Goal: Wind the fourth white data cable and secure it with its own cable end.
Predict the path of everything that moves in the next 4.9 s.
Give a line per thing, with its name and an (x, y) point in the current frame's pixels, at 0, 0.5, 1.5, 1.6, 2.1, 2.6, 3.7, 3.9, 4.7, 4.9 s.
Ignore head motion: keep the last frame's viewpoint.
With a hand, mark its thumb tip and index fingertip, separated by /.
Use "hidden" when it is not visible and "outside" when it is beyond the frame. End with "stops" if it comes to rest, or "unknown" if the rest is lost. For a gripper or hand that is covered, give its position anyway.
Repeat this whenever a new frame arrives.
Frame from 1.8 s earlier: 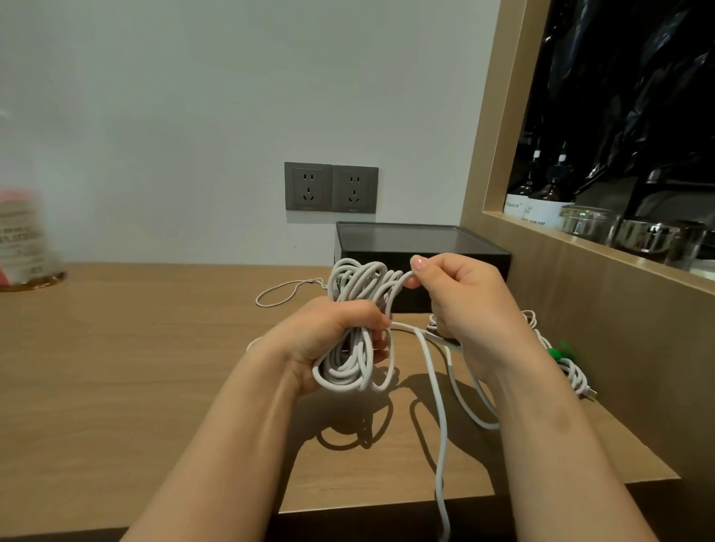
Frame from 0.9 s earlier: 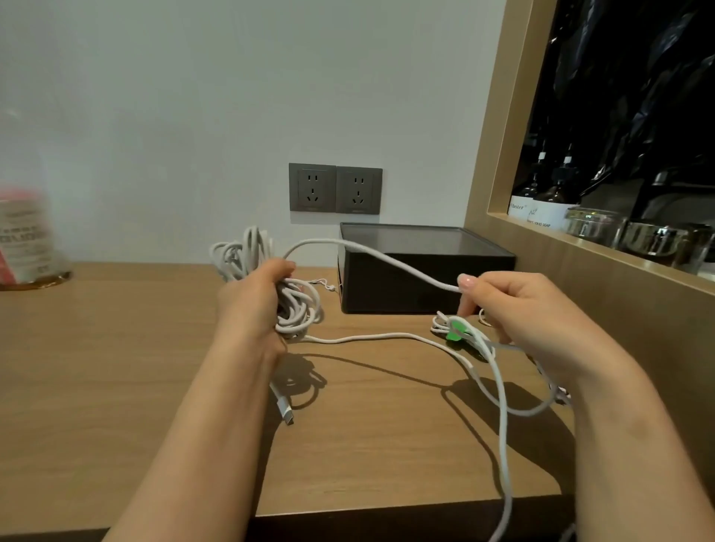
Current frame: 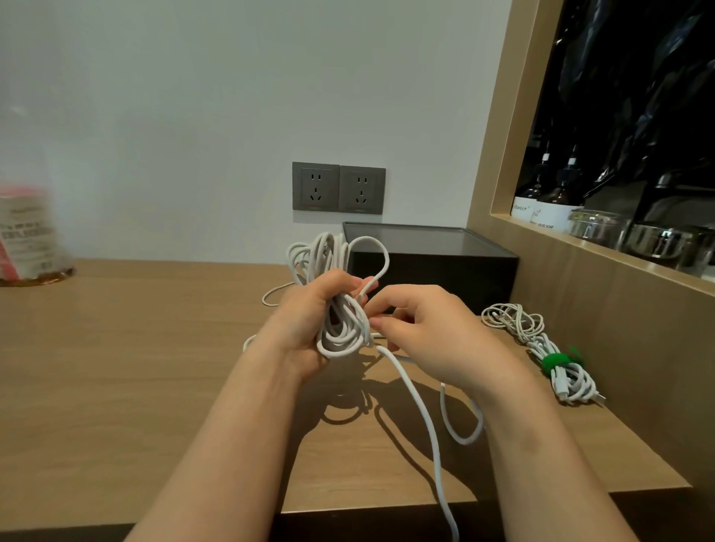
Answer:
long white data cable: (334, 295) (330, 293) (334, 301) (334, 301) (313, 294) (301, 282) (368, 319) (365, 319) (381, 318) (378, 318)
left hand: (362, 287)/(374, 291) (365, 281)/(358, 277) (347, 273)/(354, 284) (344, 276)/(353, 286) (327, 276)/(325, 285) (306, 239)/(315, 250) (404, 319)/(406, 317) (409, 336)/(397, 322) (413, 339)/(411, 315) (401, 325)/(399, 305)
right hand: (363, 316)/(345, 315) (377, 314)/(366, 324) (364, 295)/(343, 280) (363, 293)/(342, 278) (366, 298)/(348, 298) (386, 337)/(397, 392) (408, 262)/(402, 283) (407, 265)/(402, 285) (429, 249)/(417, 267) (431, 256)/(417, 271)

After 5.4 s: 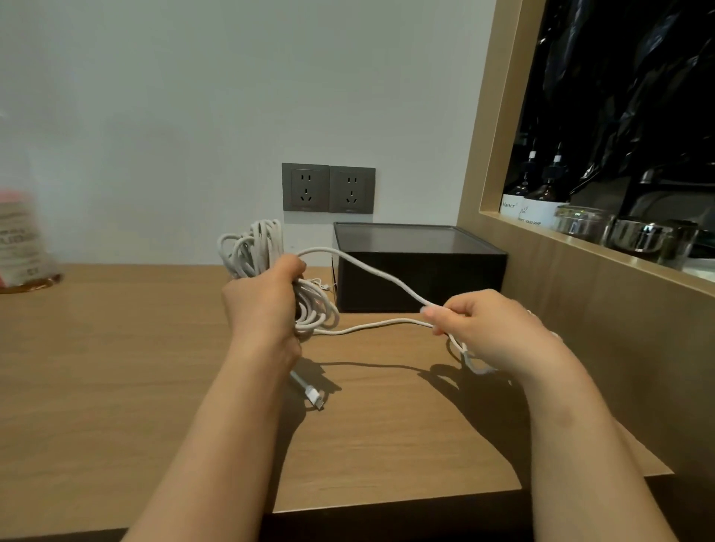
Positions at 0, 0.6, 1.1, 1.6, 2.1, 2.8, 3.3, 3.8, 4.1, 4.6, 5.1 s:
long white data cable: (284, 279) (341, 298) (344, 296) (337, 294) (271, 295) (314, 282) (348, 321) (334, 292) (291, 286) (270, 285) (221, 267)
left hand: (303, 265)/(291, 269) (371, 287)/(364, 296) (367, 280)/(375, 283) (347, 261)/(357, 279) (268, 262)/(287, 270) (317, 253)/(345, 254) (370, 311)/(393, 308) (354, 291)/(348, 275) (307, 269)/(302, 278) (282, 266)/(273, 276) (240, 246)/(228, 258)
right hand: (418, 307)/(426, 338) (412, 247)/(405, 255) (369, 268)/(360, 264) (359, 285)/(335, 272) (363, 321)/(353, 327) (386, 295)/(422, 320) (387, 274)/(408, 297) (381, 298)/(386, 298) (402, 290)/(390, 283) (483, 250)/(484, 220) (595, 229)/(576, 210)

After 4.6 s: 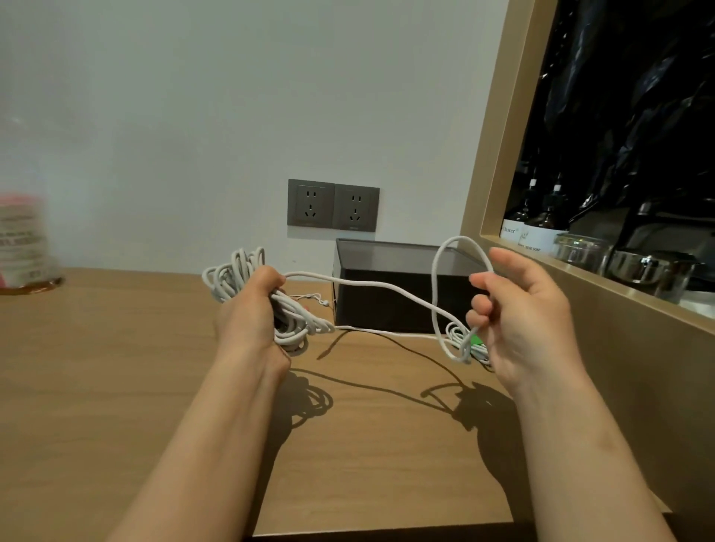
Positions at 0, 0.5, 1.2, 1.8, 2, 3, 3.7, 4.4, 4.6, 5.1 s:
long white data cable: (271, 300) (225, 280) (307, 298) (298, 295) (315, 304) (343, 310) (314, 304) (284, 299) stops
left hand: (284, 281)/(275, 291) (245, 260)/(232, 272) (328, 274)/(327, 288) (337, 289)/(327, 286) (343, 297)/(349, 301) (345, 269)/(348, 279) (317, 280)/(324, 293) (298, 280)/(299, 281) (292, 276)/(294, 286) (281, 274)/(283, 278)
right hand: (483, 276)/(485, 246) (593, 260)/(575, 241) (497, 277)/(480, 246) (459, 265)/(440, 295) (461, 240)/(439, 255) (361, 288)/(347, 285) (368, 308)/(357, 310) (364, 342)/(354, 335) (379, 331)/(378, 339) (388, 352)/(379, 360)

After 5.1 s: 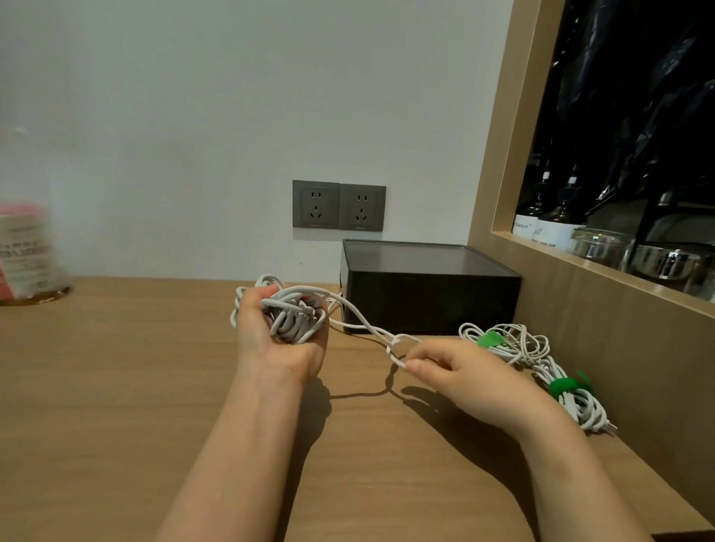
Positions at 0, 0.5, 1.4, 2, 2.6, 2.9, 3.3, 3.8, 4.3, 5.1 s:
long white data cable: (289, 310) (295, 309) (309, 292) (324, 279) (377, 332) (386, 344) (384, 352) (296, 306) (321, 317) (299, 330)
left hand: (287, 279)/(289, 283) (294, 277)/(297, 283) (313, 255)/(315, 268) (349, 251)/(340, 246) (413, 332)/(412, 316) (415, 351)/(418, 330) (404, 351)/(395, 311) (313, 292)/(303, 296) (338, 299)/(328, 305) (316, 309)/(311, 320)
right hand: (399, 358)/(390, 366) (409, 349)/(396, 364) (406, 356)/(394, 348) (466, 312)/(439, 305) (430, 289)/(427, 277) (432, 290)/(428, 277) (416, 316)/(411, 281) (441, 347)/(444, 259) (411, 306)/(398, 286) (450, 301)/(464, 350)

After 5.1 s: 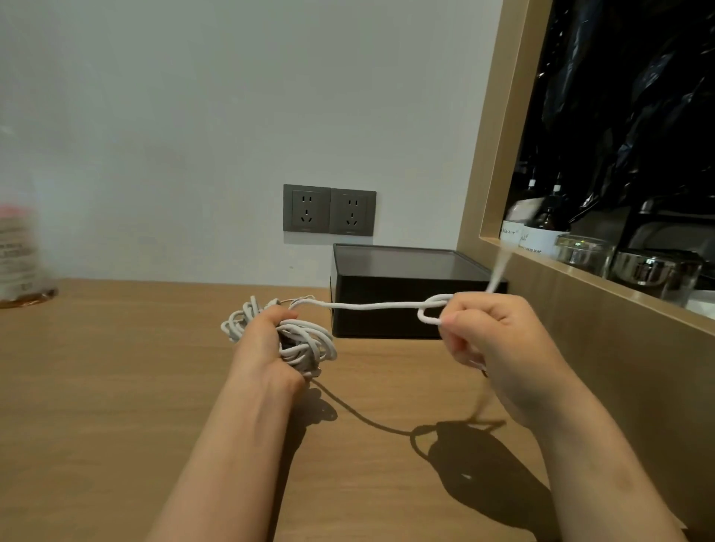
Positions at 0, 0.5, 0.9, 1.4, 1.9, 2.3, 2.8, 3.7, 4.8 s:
long white data cable: (285, 334) (238, 342) (267, 329) (232, 332) (255, 331) (305, 327) (294, 318) (323, 326) (344, 335)
left hand: (304, 313)/(298, 324) (252, 319)/(254, 325) (279, 304)/(278, 315) (233, 309)/(230, 315) (258, 305)/(257, 313) (322, 300)/(326, 314) (307, 277)/(307, 290) (353, 320)/(344, 322) (377, 334)/(370, 330)
right hand: (432, 306)/(445, 354) (605, 240)/(586, 265) (443, 305)/(424, 333) (490, 335)/(495, 341) (422, 319)/(401, 328) (410, 326)/(390, 340) (374, 330)/(396, 377) (448, 318)/(465, 299) (418, 284)/(408, 291)

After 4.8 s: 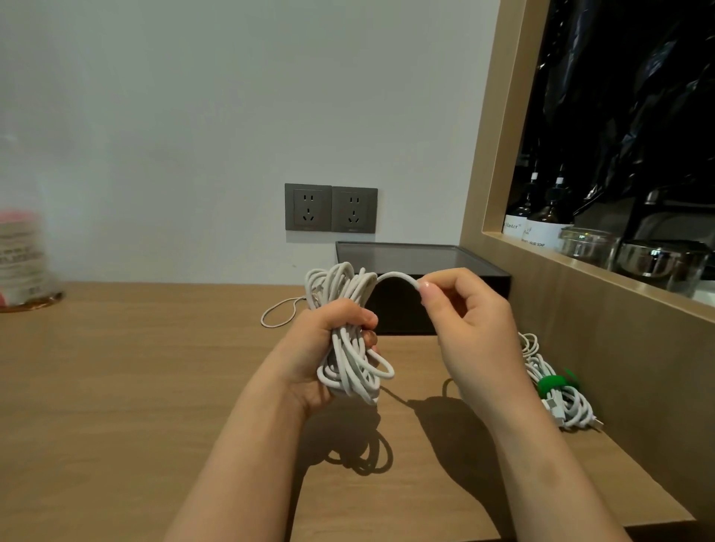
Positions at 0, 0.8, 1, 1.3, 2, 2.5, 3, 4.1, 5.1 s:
long white data cable: (347, 332) (342, 317) (341, 315) (349, 317) (306, 313) (273, 304) (305, 302) (362, 339) (320, 329)
left hand: (380, 330)/(373, 326) (360, 283)/(358, 291) (357, 277)/(358, 290) (366, 275)/(359, 277) (318, 294)/(312, 291) (287, 273)/(288, 279) (312, 262)/(312, 273) (392, 340)/(410, 318) (338, 312)/(314, 289)
right hand: (420, 280)/(410, 287) (383, 299)/(398, 290) (379, 296)/(402, 292) (381, 294)/(410, 292) (365, 315)/(370, 319) (367, 346)/(355, 327) (389, 333)/(377, 319) (404, 302)/(399, 293) (400, 311)/(405, 279)

